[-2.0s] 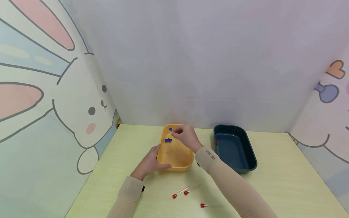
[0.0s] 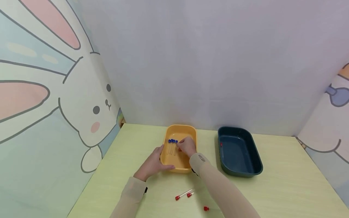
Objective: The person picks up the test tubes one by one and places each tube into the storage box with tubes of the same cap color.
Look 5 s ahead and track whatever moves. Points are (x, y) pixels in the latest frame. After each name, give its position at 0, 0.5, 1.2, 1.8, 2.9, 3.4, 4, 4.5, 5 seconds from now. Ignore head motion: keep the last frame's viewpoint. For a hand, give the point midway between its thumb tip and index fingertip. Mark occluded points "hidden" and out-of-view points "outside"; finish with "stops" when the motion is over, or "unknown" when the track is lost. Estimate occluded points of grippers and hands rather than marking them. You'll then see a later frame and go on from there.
left hand: (170, 157) (169, 157) (170, 157) (170, 157) (180, 157) (184, 163) (194, 171) (202, 181) (210, 194)
right hand: (177, 146) (175, 146) (175, 144) (183, 141) (216, 138) (234, 141) (251, 146) (257, 148) (256, 149)

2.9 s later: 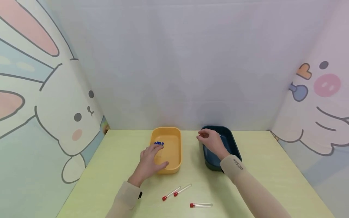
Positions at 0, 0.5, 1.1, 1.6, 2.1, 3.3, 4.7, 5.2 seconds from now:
red-capped test tube: (201, 205) (201, 205) (201, 205) (201, 205) (201, 205) (201, 201) (204, 170) (206, 162)
left hand: (165, 157) (170, 162) (179, 169) (187, 178) (195, 189) (195, 204) (199, 173) (203, 165)
right hand: (198, 136) (215, 138) (231, 141) (236, 143) stops

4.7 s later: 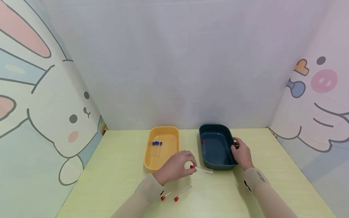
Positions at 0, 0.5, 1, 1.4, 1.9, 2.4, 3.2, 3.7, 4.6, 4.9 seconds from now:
red-capped test tube: (202, 170) (204, 161) (207, 156) (209, 156) (210, 156) (212, 152) (212, 150) (209, 149) (205, 149) (205, 149)
left hand: (197, 173) (200, 164) (203, 158) (205, 156) (207, 156) (209, 151) (210, 149) (212, 149) (212, 144) (209, 143)

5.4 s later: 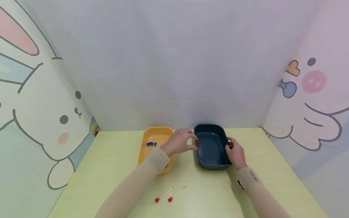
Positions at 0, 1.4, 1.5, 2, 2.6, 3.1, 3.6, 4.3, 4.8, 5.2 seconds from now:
red-capped test tube: (177, 194) (177, 194) (177, 194) (177, 194) (177, 194) (178, 192) (182, 183) (187, 164) (195, 153) (199, 150)
left hand: (197, 147) (182, 166) (182, 167) (180, 177) (182, 194) (180, 197) (184, 188) (189, 167) (198, 157) (201, 152)

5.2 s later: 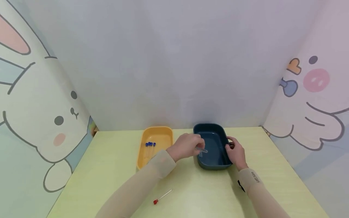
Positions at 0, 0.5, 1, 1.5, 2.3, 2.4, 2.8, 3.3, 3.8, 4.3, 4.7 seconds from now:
red-capped test tube: (200, 150) (202, 149) (202, 148) (203, 149) (207, 152) (207, 152) (209, 153) (208, 153) (206, 152) (203, 150) (203, 150)
left hand: (202, 153) (205, 152) (206, 153) (207, 153) (208, 155) (208, 155) (211, 153) (212, 160) (208, 157) (207, 151) (202, 147)

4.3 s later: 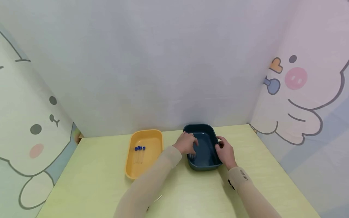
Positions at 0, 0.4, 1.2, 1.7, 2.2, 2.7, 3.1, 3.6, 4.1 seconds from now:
red-capped test tube: (154, 202) (154, 202) (154, 202) (154, 202) (154, 202) (154, 202) (155, 202) (158, 203) (166, 202)
left hand: (197, 152) (192, 148) (175, 156) (167, 162) (157, 180) (153, 201) (153, 210) (154, 211) (162, 208)

